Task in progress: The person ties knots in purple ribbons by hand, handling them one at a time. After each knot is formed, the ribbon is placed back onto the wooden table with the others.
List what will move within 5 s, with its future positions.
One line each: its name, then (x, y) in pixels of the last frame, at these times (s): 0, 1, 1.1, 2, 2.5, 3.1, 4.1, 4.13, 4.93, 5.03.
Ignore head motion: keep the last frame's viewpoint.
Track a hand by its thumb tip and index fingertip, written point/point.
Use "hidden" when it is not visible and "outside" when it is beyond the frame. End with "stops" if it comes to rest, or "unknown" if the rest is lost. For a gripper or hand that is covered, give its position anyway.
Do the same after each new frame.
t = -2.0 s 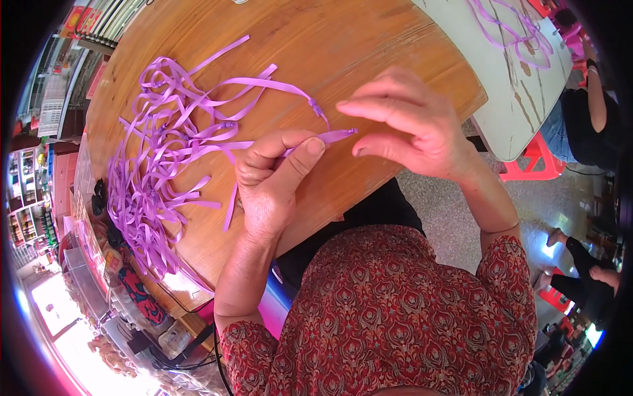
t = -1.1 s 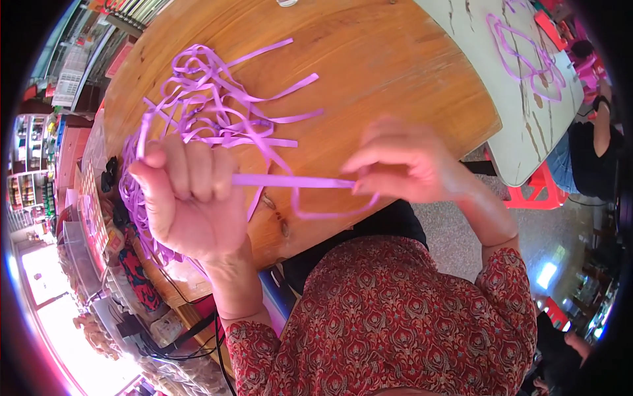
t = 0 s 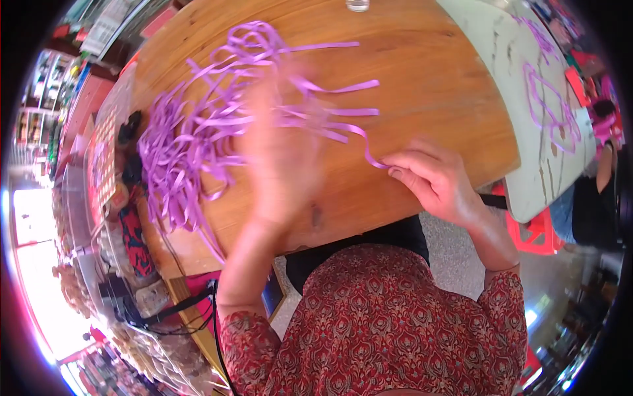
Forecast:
purple ribbon with clasp: (358, 133) (382, 141) (390, 140) (365, 136) (360, 140) (400, 129) (366, 138) (366, 140) (346, 140) (352, 140)
left hand: (305, 105)/(281, 79) (396, 140)/(399, 136) (399, 145)/(398, 137) (384, 134)/(384, 132) (383, 139)/(381, 138) (382, 136)/(384, 128) (384, 141)/(384, 128) (383, 141)/(384, 129) (375, 137)/(378, 132) (377, 138)/(379, 135)
right hand: (405, 166)/(396, 158) (415, 144)/(412, 129) (420, 146)/(414, 132) (408, 136)/(406, 117) (403, 148)/(399, 131) (429, 141)/(414, 139) (394, 139)/(388, 123) (394, 140)/(389, 123) (396, 146)/(381, 123) (399, 151)/(381, 127)

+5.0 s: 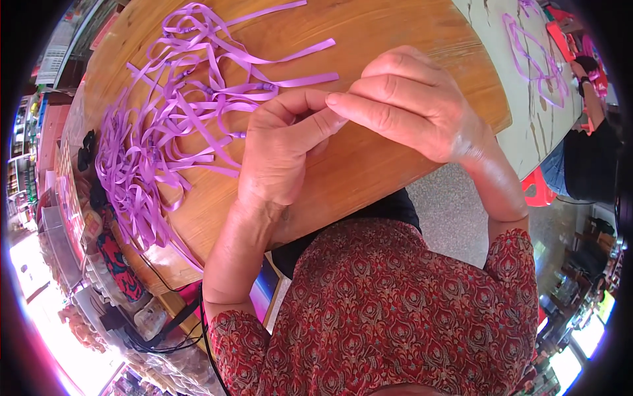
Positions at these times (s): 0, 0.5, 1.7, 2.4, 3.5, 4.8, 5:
purple ribbon with clasp: (307, 116) (318, 103) (336, 101) (347, 106) (359, 116) (380, 107) (385, 73)
left hand: (338, 107)/(340, 103) (336, 101)/(332, 96) (330, 111)/(331, 99) (342, 122)/(337, 104) (353, 132)/(352, 114) (365, 131)/(359, 125) (339, 107)/(329, 98)
right hand: (368, 120)/(340, 94) (363, 103)/(356, 76) (356, 112)/(352, 95) (365, 116)/(365, 102) (384, 111)/(386, 102) (457, 82)/(457, 68) (542, 52)/(534, 42)

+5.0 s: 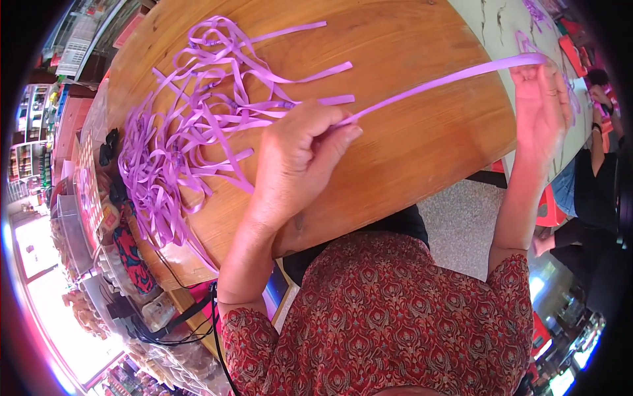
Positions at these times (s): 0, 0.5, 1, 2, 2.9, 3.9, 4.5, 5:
purple ribbon with clasp: (396, 99) (343, 131) (401, 109) (431, 92) (372, 99) (312, 134) stops
left hand: (352, 130)/(343, 121) (301, 152)/(299, 134) (305, 178)/(305, 166) (153, 173)/(161, 173) (184, 135)/(178, 121) (302, 161)/(294, 142) (308, 165)/(299, 146) (307, 173)/(299, 152)
right hand: (548, 74)/(540, 64) (474, 57)/(483, 25) (324, 183)/(312, 164) (556, 102)/(550, 92) (562, 94)/(557, 72) (332, 153)/(322, 130) (325, 159)/(321, 148) (325, 163)/(319, 153)

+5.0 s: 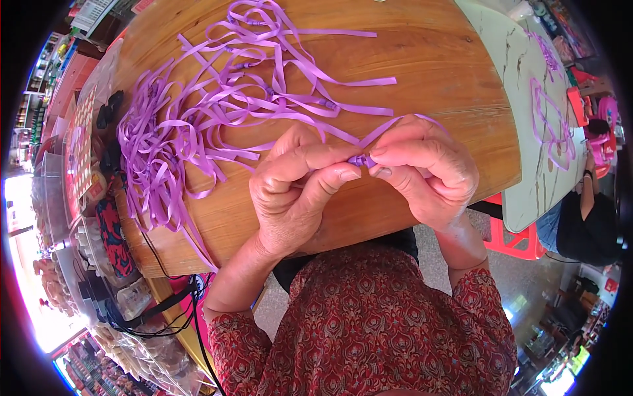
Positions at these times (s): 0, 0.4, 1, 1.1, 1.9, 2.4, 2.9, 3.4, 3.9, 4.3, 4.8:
purple ribbon with clasp: (368, 140) (370, 140) (371, 142) (371, 142) (372, 142) (372, 142) (372, 141) (371, 142) (365, 156) stops
left hand: (356, 174)/(355, 152) (359, 175)/(358, 156) (357, 177)/(358, 162) (357, 176)/(357, 162) (358, 175)/(359, 162) (361, 176)/(361, 163) (359, 179)/(360, 164) (362, 180)/(361, 166) (363, 175)/(357, 160) (361, 169)/(359, 145) (360, 166)/(360, 143)

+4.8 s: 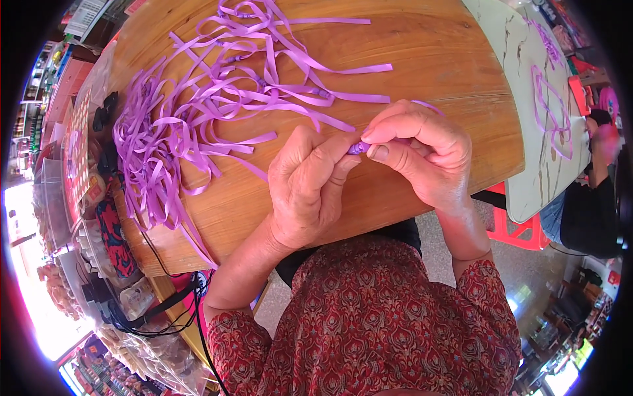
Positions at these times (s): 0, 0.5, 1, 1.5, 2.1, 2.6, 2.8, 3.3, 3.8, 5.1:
purple ribbon with clasp: (360, 148) (362, 147) (365, 145) (367, 143) (369, 136) (370, 137) (368, 138) (375, 140) (396, 112) (405, 106)
left hand: (356, 155)/(355, 131) (356, 158)/(355, 141) (355, 158)/(353, 142) (356, 156)/(355, 143) (358, 161)/(358, 147) (357, 166)/(360, 152) (358, 162)/(360, 151) (355, 155)/(360, 147) (356, 177)/(359, 170) (377, 188)/(379, 181)
right hand: (371, 151)/(372, 139) (371, 151)/(373, 139) (370, 151)/(374, 140) (371, 150)/(372, 140) (371, 153)/(374, 143) (368, 157)/(371, 147) (366, 157)/(369, 147) (373, 156)/(367, 119) (366, 180)/(371, 168) (381, 175)/(382, 178)

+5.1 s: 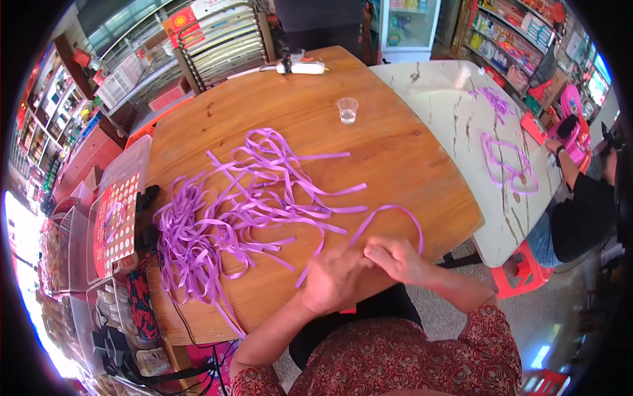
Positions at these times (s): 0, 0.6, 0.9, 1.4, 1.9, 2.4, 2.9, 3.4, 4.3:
purple ribbon with clasp: (381, 209) (472, 162) (488, 178) (495, 187) stops
purple ribbon with clasp: hidden hidden hidden (280, 158) (279, 151) (280, 140) (306, 198) (300, 214) (332, 200)
left hand: (365, 265)/(365, 259) (342, 241)/(339, 222) (341, 232)/(339, 220) (310, 215)/(309, 217) (326, 212)/(322, 214) (310, 206)/(307, 208) (293, 206)/(286, 190) (252, 206)/(257, 203) (276, 203)/(277, 206)
right hand: (365, 253)/(368, 258) (524, 137)/(526, 127) (478, 152)/(479, 138) (294, 166)/(291, 161) (286, 158)/(281, 155) (295, 130)/(290, 134) (313, 195)/(305, 193) (335, 218)/(325, 213) (379, 200)/(373, 194)

